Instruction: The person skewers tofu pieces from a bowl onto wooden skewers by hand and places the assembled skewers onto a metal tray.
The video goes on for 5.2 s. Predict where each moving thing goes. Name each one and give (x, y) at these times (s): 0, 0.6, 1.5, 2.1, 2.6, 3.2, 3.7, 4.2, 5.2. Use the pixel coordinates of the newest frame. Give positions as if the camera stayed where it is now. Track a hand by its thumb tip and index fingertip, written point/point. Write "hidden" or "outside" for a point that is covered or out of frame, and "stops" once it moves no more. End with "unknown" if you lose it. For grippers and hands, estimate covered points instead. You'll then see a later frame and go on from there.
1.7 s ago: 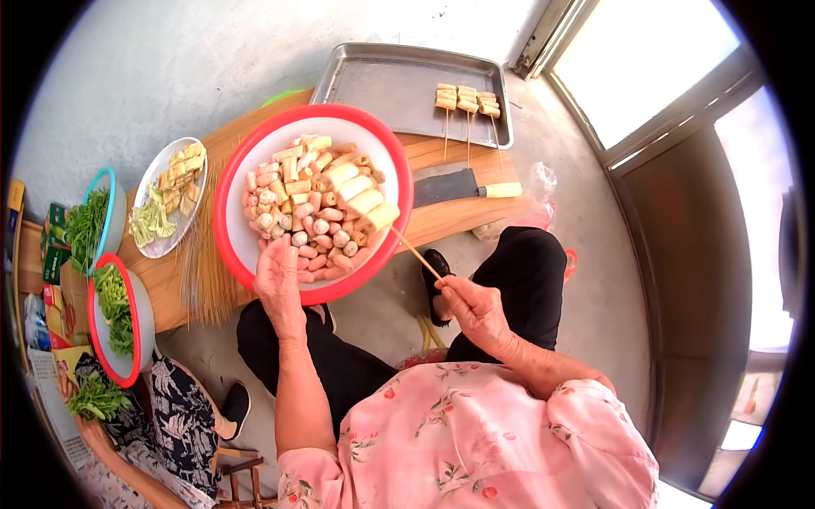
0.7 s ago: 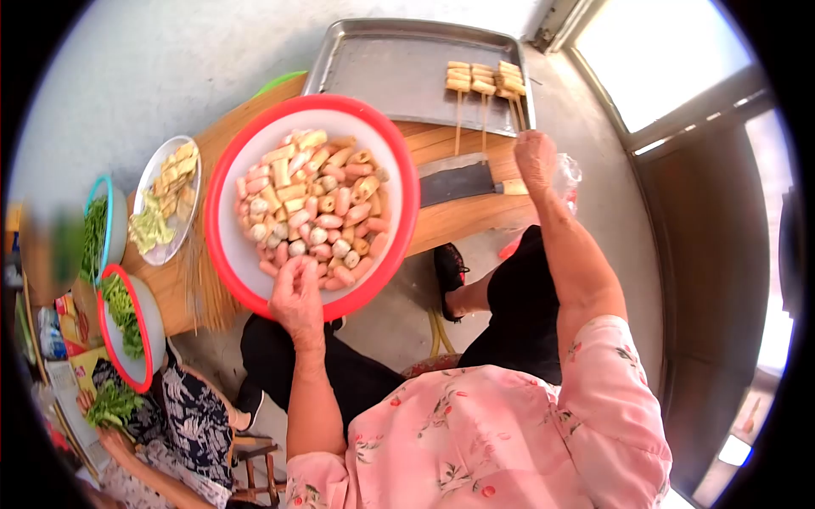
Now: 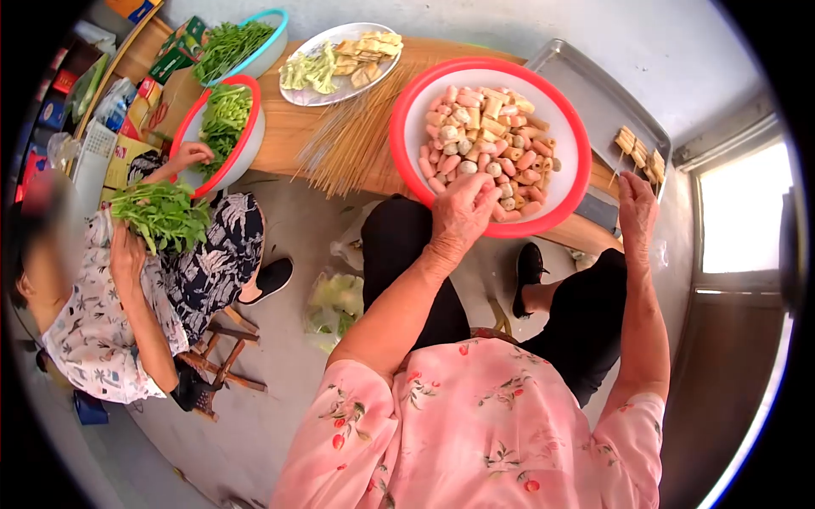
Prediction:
wooden skewer: hidden hidden hidden (336, 219) (607, 120) (604, 140) (556, 138) (543, 121) (547, 113)
tofu roll: hidden hidden hidden hidden hidden hidden (515, 98) (512, 91) (498, 82)
left hand: (495, 192)/(489, 182) (383, 205)/(381, 212) (374, 192)/(371, 196) (335, 268)/(334, 259) (505, 152)/(507, 152) (551, 166)/(559, 153) (521, 103)/(515, 94) (515, 95)/(516, 91) (501, 85)/(505, 82)
right hand: (623, 178)/(625, 173) (581, 156)/(581, 155) (585, 160)/(584, 159) (585, 165)/(582, 162) (616, 114)/(598, 108) (618, 114)/(609, 108) (536, 123)/(533, 113) (523, 109)/(518, 101) (533, 98)/(527, 92)

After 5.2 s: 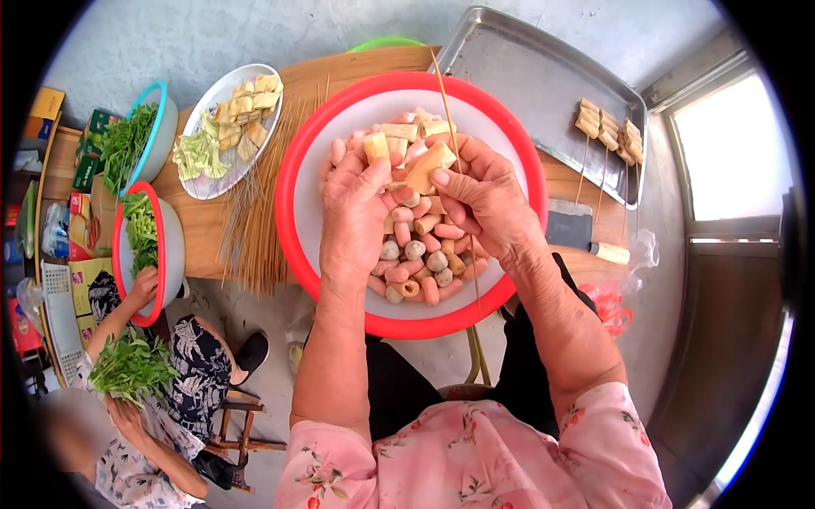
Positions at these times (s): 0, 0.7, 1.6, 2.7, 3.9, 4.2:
wooden skewer: (462, 181) (469, 187) (423, 251) (438, 262) (444, 250) (440, 250)
tofu roll: (428, 167) (390, 147) (334, 150) (362, 162) (387, 171) (382, 167)
tofu roll: (376, 149) (350, 166) (305, 179) (318, 173) (337, 178) (332, 177)
left hand: (381, 156)/(389, 141) (385, 156)/(380, 146) (321, 152)/(320, 154) (350, 162)/(357, 150) (373, 175)/(376, 162) (370, 173)/(361, 163)
right hand: (433, 166)/(425, 148) (461, 140)/(436, 144) (397, 231)/(386, 215) (406, 229)/(390, 231) (408, 209)/(399, 218) (412, 209)/(399, 219)

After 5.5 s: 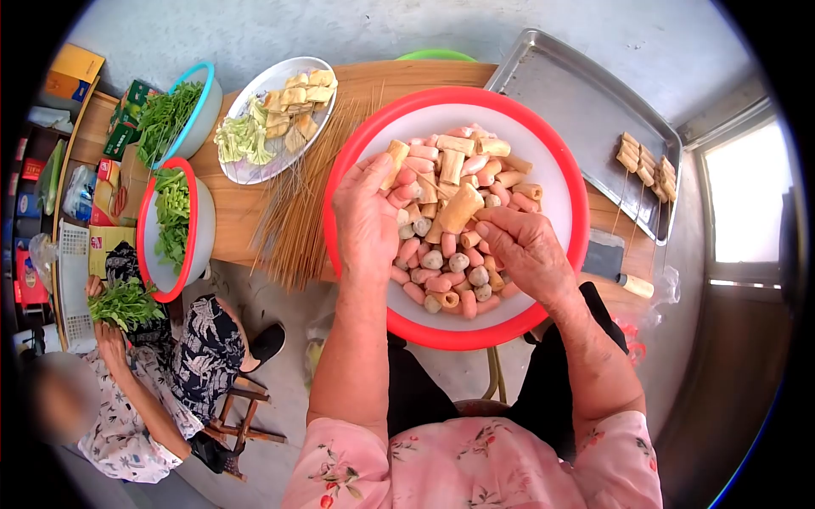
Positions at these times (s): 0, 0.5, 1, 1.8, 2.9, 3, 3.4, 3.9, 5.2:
wooden skewer: (502, 243) (490, 242) (496, 249) (497, 248) (583, 203) (584, 201) (583, 193) (546, 213) (524, 234)
tofu roll: (460, 209) (451, 212) (452, 210) (457, 205) (564, 147) (566, 149) (567, 149) (517, 179) (492, 206)
tofu roll: (392, 162) (390, 164) (418, 170) (443, 186) (558, 125) (560, 127) (561, 126) (499, 161) (471, 193)
tofu roll: hidden hidden hidden hidden hidden hidden (526, 196) (439, 156) (417, 157)
left hand: (382, 157)/(391, 154) (381, 154)/(390, 155) (409, 166)/(413, 158) (435, 177)/(437, 164) (521, 246)/(524, 231) (523, 251)/(530, 223) (533, 219)/(521, 175) (446, 163)/(440, 141) (407, 154)/(418, 145)
right hand: (484, 227)/(480, 233) (477, 230)/(475, 235) (473, 226)/(470, 241) (475, 219)/(472, 224) (574, 168)/(557, 173) (574, 169)/(558, 173) (577, 167)/(562, 174) (534, 197)/(522, 200) (511, 223)/(503, 222)

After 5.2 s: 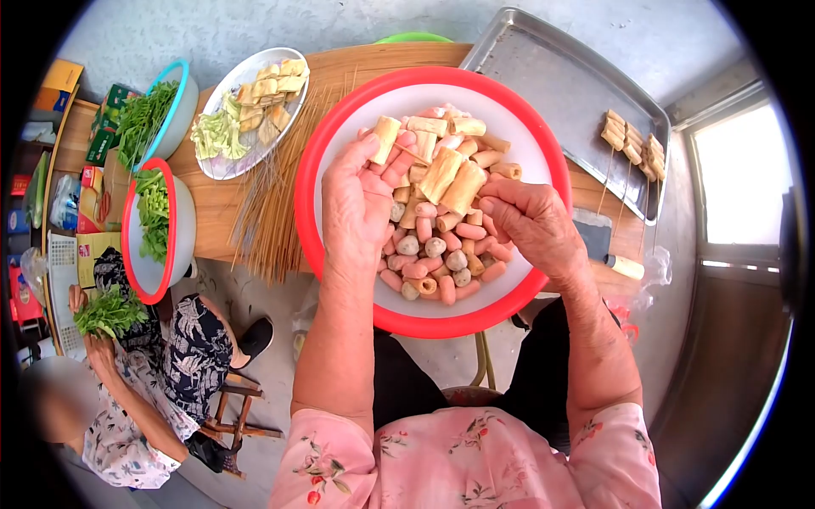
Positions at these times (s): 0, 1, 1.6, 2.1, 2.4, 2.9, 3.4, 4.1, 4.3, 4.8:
wooden skewer: (499, 216) (493, 220) (484, 226) (485, 232) (482, 228) (484, 229) (519, 198) (530, 189) (528, 191) (475, 210)
tofu roll: (463, 187) (457, 189) (446, 191) (448, 199) (444, 195) (447, 196) (489, 158) (504, 148) (505, 149) (453, 174)
tofu roll: (441, 174) (435, 174) (427, 176) (431, 182) (423, 179) (429, 179) (473, 139) (490, 127) (492, 128) (440, 151)
tofu roll: (383, 140) (418, 157) (410, 159) (418, 161) (407, 162) (411, 163) (457, 123) (477, 111) (481, 109) (428, 132)
tofu roll: hidden hidden hidden hidden hidden hidden hidden hidden (411, 252) (451, 214)
left hand: (372, 138)/(385, 128) (421, 156)/(408, 124) (400, 141)/(409, 126) (408, 154)/(390, 133) (401, 152)/(394, 132) (402, 150)/(401, 131) (437, 261)/(438, 257) (401, 276)/(419, 265) (396, 263)/(400, 252) (433, 224)/(438, 207)
right hand: (485, 205)/(476, 204) (474, 209)/(475, 211) (469, 208)/(478, 223) (464, 214)/(466, 223) (463, 210)/(464, 218) (467, 214)/(468, 222) (505, 178)/(495, 186) (514, 164)/(505, 167) (520, 168)/(507, 176) (442, 220)/(454, 204)

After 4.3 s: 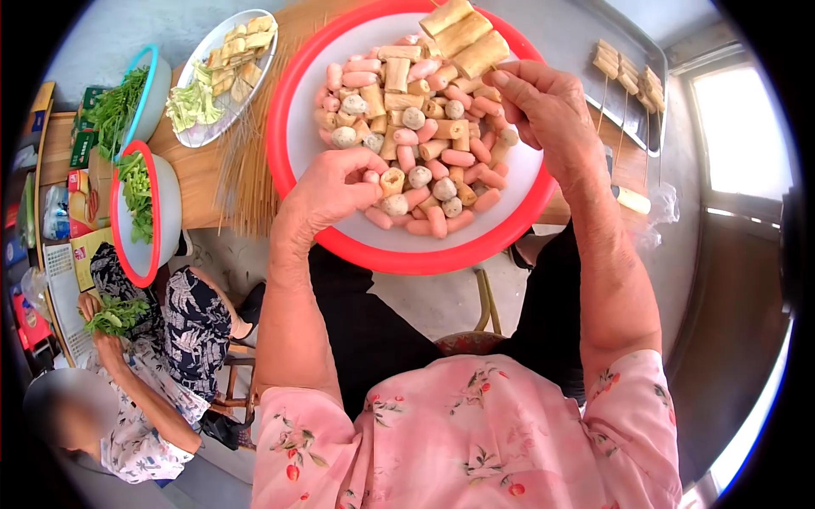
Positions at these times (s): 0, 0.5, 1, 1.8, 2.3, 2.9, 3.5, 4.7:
wooden skewer: (512, 98) (453, 121) (464, 123) (445, 116) (445, 99) (431, 139) (429, 138) (409, 154)
tofu roll: (480, 55) (423, 84) (438, 71) (415, 66) (419, 59) (395, 121) (395, 121) (368, 131)
tofu roll: (462, 34) (406, 62) (428, 50) (403, 44) (405, 37) (370, 111) (370, 110) (348, 115)
tofu roll: (447, 15) (390, 43) (418, 31) (392, 26) (391, 19) (347, 99) (347, 98) (329, 100)
tofu roll: (391, 182) (426, 128) (428, 136) (417, 128) (373, 92) (303, 80) (313, 82) (312, 84)
left hand: (376, 195)/(380, 183) (408, 142)/(412, 125) (413, 135)/(411, 121) (329, 120)/(316, 102) (356, 96)/(365, 86) (288, 85)/(295, 80) (300, 86)/(302, 85) (296, 74)/(316, 70)
right hand: (499, 72)/(486, 84) (415, 132)/(429, 118) (424, 107)/(435, 110) (413, 89)/(418, 104) (433, 76)/(422, 91) (430, 143)/(420, 138) (424, 138)/(417, 133) (394, 156)/(390, 162)

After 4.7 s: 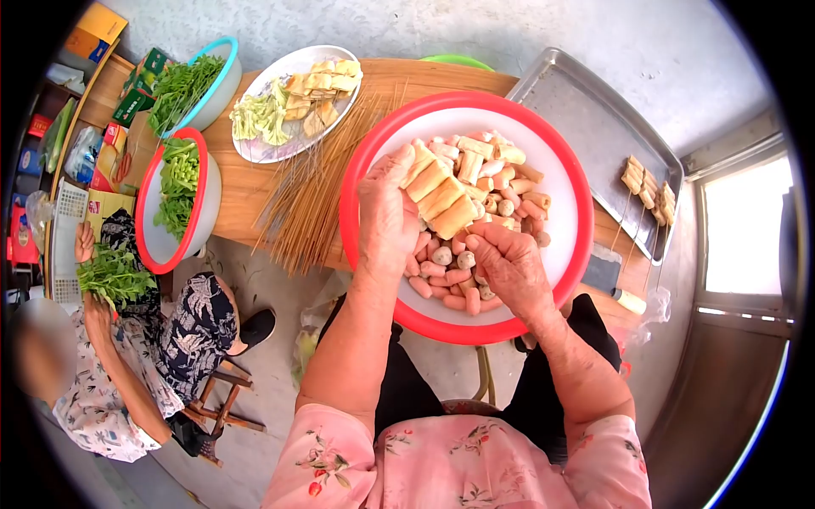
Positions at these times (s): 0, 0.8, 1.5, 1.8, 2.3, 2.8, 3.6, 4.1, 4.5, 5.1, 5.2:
wooden skewer: (480, 246) (474, 251) (469, 247) (476, 228) (483, 231) (476, 232) (475, 235) (474, 230) (638, 228) (654, 222) (654, 221)
tofu roll: (452, 218) (451, 219) (448, 216) (457, 199) (469, 201) (465, 207) (463, 211) (451, 200) (640, 194) (657, 202) (655, 202)
tofu roll: (439, 199) (439, 200) (438, 196) (447, 178) (457, 176) (458, 185) (451, 192) (437, 183) (642, 178) (661, 194) (659, 193)
tofu roll: (427, 181) (429, 182) (430, 178) (439, 158) (449, 159) (448, 163) (441, 171) (426, 167) (642, 163) (663, 187) (661, 185)
tofu roll: (416, 162) (423, 163) (423, 160) (422, 145) (440, 143) (434, 146) (433, 151) (413, 151) (642, 149) (666, 180) (663, 178)
left hand: (407, 148)/(421, 149) (413, 142)/(429, 148) (415, 142)/(429, 149) (432, 146)/(437, 140) (476, 172)/(461, 148) (440, 155)/(457, 146) (409, 146)/(439, 146) (416, 148)/(420, 140) (474, 162)/(470, 152) (467, 164)/(470, 154) (452, 160)/(456, 154)
right hand: (469, 244)/(462, 247) (466, 240)/(454, 250) (464, 228)/(453, 243) (472, 213)/(460, 234) (475, 216)/(466, 234) (469, 220)/(462, 239) (472, 222)/(462, 246) (515, 292)/(514, 277) (633, 280)/(628, 276) (651, 239)/(645, 245) (647, 242)/(640, 249)

